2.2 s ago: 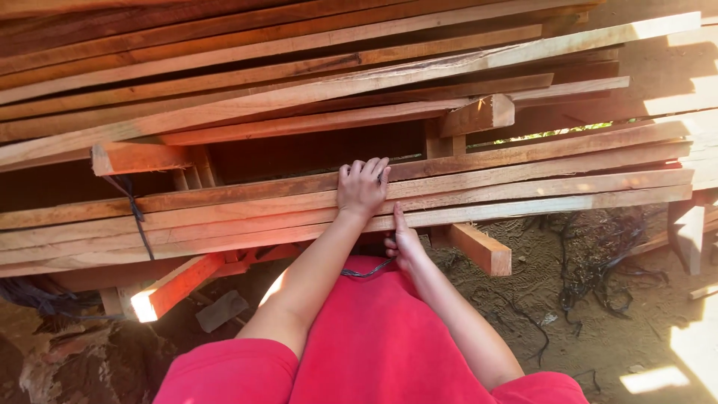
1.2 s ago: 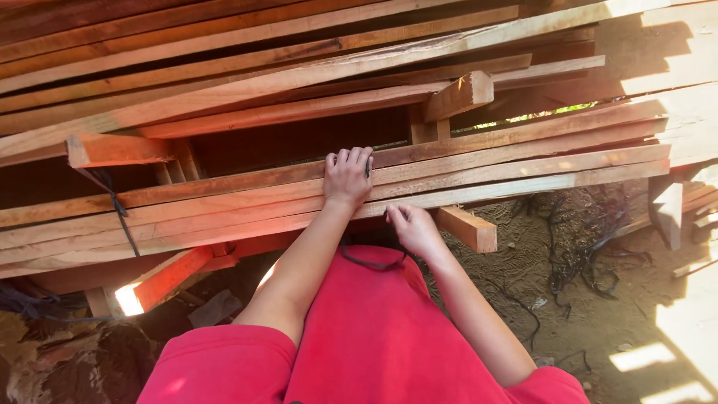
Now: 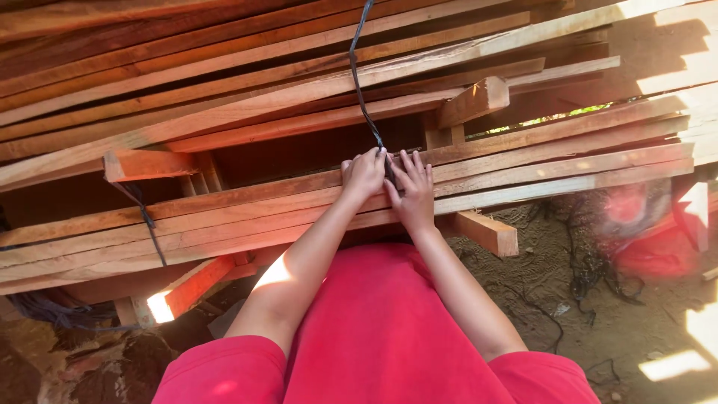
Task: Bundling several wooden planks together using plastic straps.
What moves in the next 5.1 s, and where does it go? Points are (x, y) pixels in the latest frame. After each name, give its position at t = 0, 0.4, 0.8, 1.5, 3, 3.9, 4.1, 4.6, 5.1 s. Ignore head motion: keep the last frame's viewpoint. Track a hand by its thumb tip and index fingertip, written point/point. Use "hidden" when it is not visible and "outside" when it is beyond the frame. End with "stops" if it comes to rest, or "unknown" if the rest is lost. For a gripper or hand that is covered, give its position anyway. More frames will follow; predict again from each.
black plastic strap: (379, 146) (385, 145) (394, 154) (390, 147) (384, 159) (389, 156) (383, 163) stops
left hand: (386, 152)/(381, 154) (364, 136)/(375, 147) (371, 128)/(382, 140) (395, 152)/(393, 154) (386, 157)/(382, 157) (384, 149)/(383, 153) (381, 148)/(380, 150) (388, 159)/(386, 165) (380, 152)/(381, 157)
right hand: (385, 182)/(390, 164) (398, 183)/(391, 176) (404, 187)/(397, 181) (390, 158)/(386, 159) (390, 173)/(387, 172) (387, 163)/(385, 176) (384, 183)/(387, 196) (382, 185)/(386, 197) (385, 169)/(393, 176)

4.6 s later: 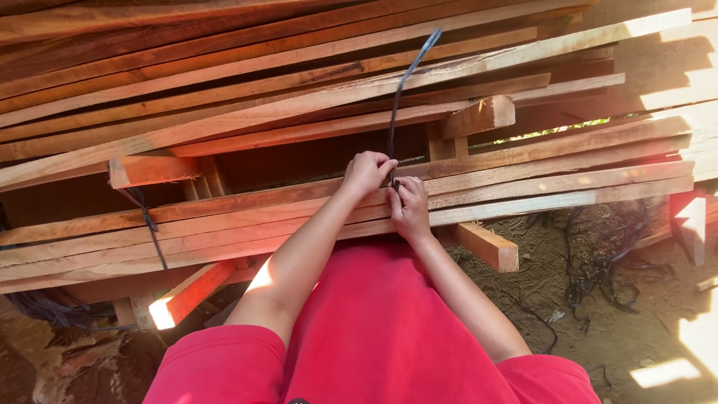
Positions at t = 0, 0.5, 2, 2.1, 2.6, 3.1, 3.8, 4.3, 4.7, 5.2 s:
black plastic strap: (392, 171) (389, 167) (385, 178) (387, 178) (388, 182) (385, 170) (392, 176) (393, 181) (390, 185) (392, 177)
left hand: (394, 163)/(391, 168) (386, 155)/(386, 160) (387, 153)/(390, 163) (396, 164)/(388, 168) (387, 172)/(380, 182) (381, 168)/(380, 177) (387, 165)/(386, 174) stops
right hand: (387, 189)/(390, 201) (390, 173)/(398, 180) (382, 195)/(384, 200) (383, 194)/(386, 200) (389, 193)/(389, 199) (390, 156)/(394, 173) (392, 184)/(389, 197) (391, 196)/(388, 191) (395, 199)/(389, 187) (389, 185)/(391, 181)

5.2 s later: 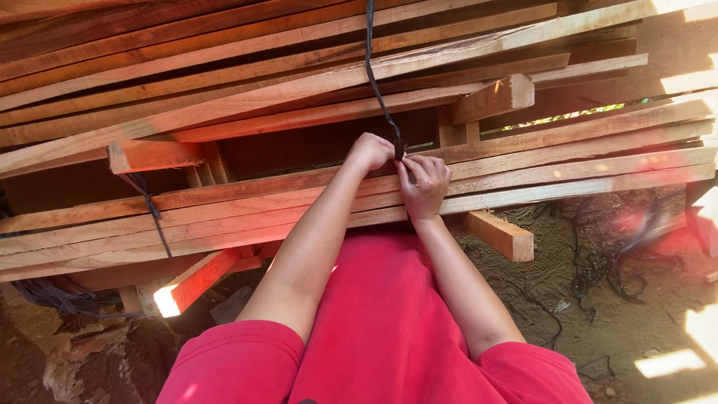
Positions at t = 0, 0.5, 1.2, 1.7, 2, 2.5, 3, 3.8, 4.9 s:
left hand: (399, 155)/(397, 152) (400, 154)/(398, 152) (401, 156)/(397, 153) (398, 151)/(391, 150) (395, 142)/(395, 142) (396, 141)/(394, 142) (399, 128)/(405, 127) (394, 148)/(395, 147) (399, 150)/(397, 150)
right hand: (398, 162)/(401, 159) (397, 160)/(399, 161) (403, 170)/(404, 168) (396, 177)/(403, 182) (396, 174)/(398, 184) (409, 144)/(397, 156) (400, 145)/(395, 146) (396, 149)/(407, 143) (406, 158)/(406, 153)

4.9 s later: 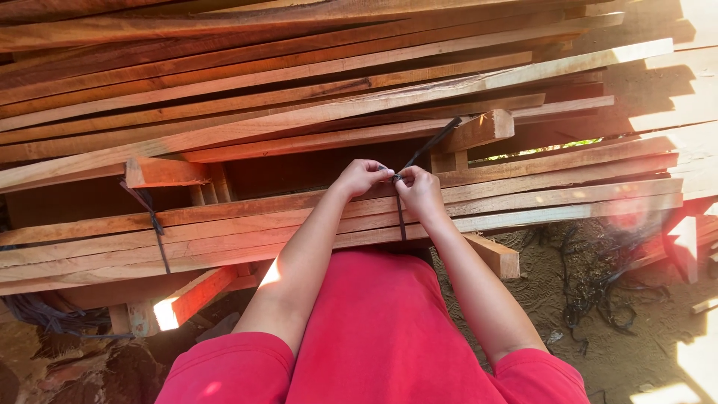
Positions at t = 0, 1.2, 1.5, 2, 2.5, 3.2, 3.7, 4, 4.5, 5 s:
left hand: (392, 176)/(390, 177) (388, 163)/(384, 162) (388, 158)/(383, 158) (392, 164)/(388, 165) (391, 164)/(387, 164) (389, 161)/(389, 160) (388, 158)/(388, 159) (358, 161)/(353, 159) (308, 224)/(279, 190) (302, 243)/(280, 193)
right hand: (399, 184)/(399, 180) (394, 197)/(399, 203) (395, 195)/(400, 202) (379, 196)/(391, 199) (388, 194)/(389, 191) (403, 185)/(396, 188) (399, 189)/(393, 193) (404, 185)/(405, 180) (372, 213)/(394, 174) (372, 228)/(392, 179)

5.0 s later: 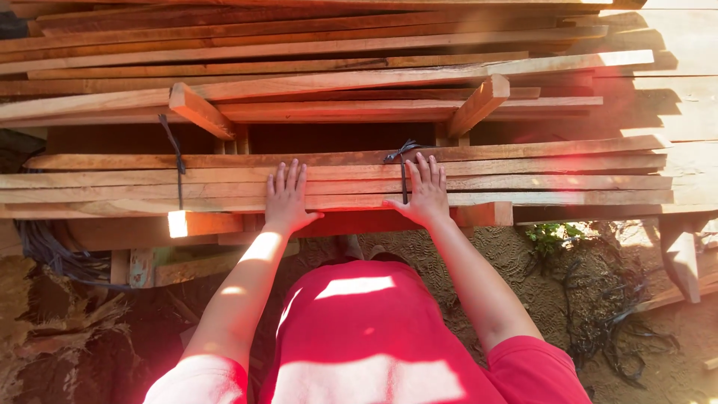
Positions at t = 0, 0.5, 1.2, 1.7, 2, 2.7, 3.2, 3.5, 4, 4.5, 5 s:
bundle of wooden planks: (330, 182) (330, 182) (330, 182) (330, 182) (316, 181) (316, 178) (320, 145) (332, 151) (329, 157) (329, 172) (325, 180)
black plastic strap: (402, 158) (402, 158) (402, 158) (402, 158) (408, 148) (408, 143) (429, 143) (428, 155) (430, 159) (432, 164) (452, 167)
left hand: (319, 216)/(304, 166) (324, 215)/(303, 170) (324, 216)/(304, 171) (330, 216)/(308, 173) (308, 197)/(306, 198) (283, 168)/(299, 196) (265, 158)/(302, 160) (265, 159)/(302, 159) (261, 167)/(297, 163) (263, 194)/(297, 185) (259, 193)/(290, 185)
right hand: (386, 205)/(409, 160) (387, 209)/(408, 161) (394, 209)/(407, 157) (352, 169)/(360, 140) (344, 171)/(362, 160) (340, 173)/(359, 162) (352, 165)/(362, 125) (353, 173)/(360, 134) (352, 180)/(355, 138) (356, 189)/(355, 145) (377, 197)/(380, 157)

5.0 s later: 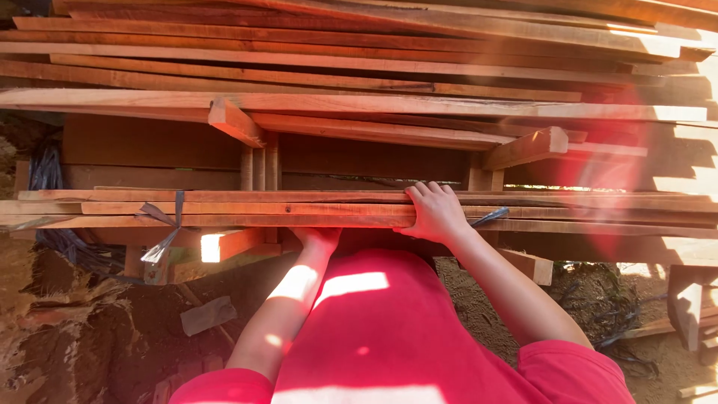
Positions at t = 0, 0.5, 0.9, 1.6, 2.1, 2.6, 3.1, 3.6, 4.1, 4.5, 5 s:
bundle of wooden planks: (350, 210) (354, 214) (353, 216) (351, 218) (351, 192) (347, 197) (346, 201) stops
black plastic strap: (485, 218) (486, 233) (471, 234) (469, 230) (435, 196) (429, 196) stops
left hand: (279, 215)/(310, 204) (276, 217)/(306, 208) (274, 214)/(303, 207) (272, 211)/(299, 208) (270, 208)/(291, 204) (264, 216)/(284, 215) (258, 211)/(282, 218) (259, 216)/(278, 222) (261, 218)/(275, 225) (256, 217)/(273, 220) (251, 213)/(270, 209)
right hand: (400, 232)/(408, 191) (399, 238)/(410, 196) (387, 241)/(399, 198) (389, 242)/(406, 198) (392, 192)/(402, 169) (387, 186)/(403, 178) (388, 186)/(406, 176) (415, 167)/(430, 180) (415, 177)/(429, 180) (418, 177)/(432, 179) (412, 179)/(431, 186)

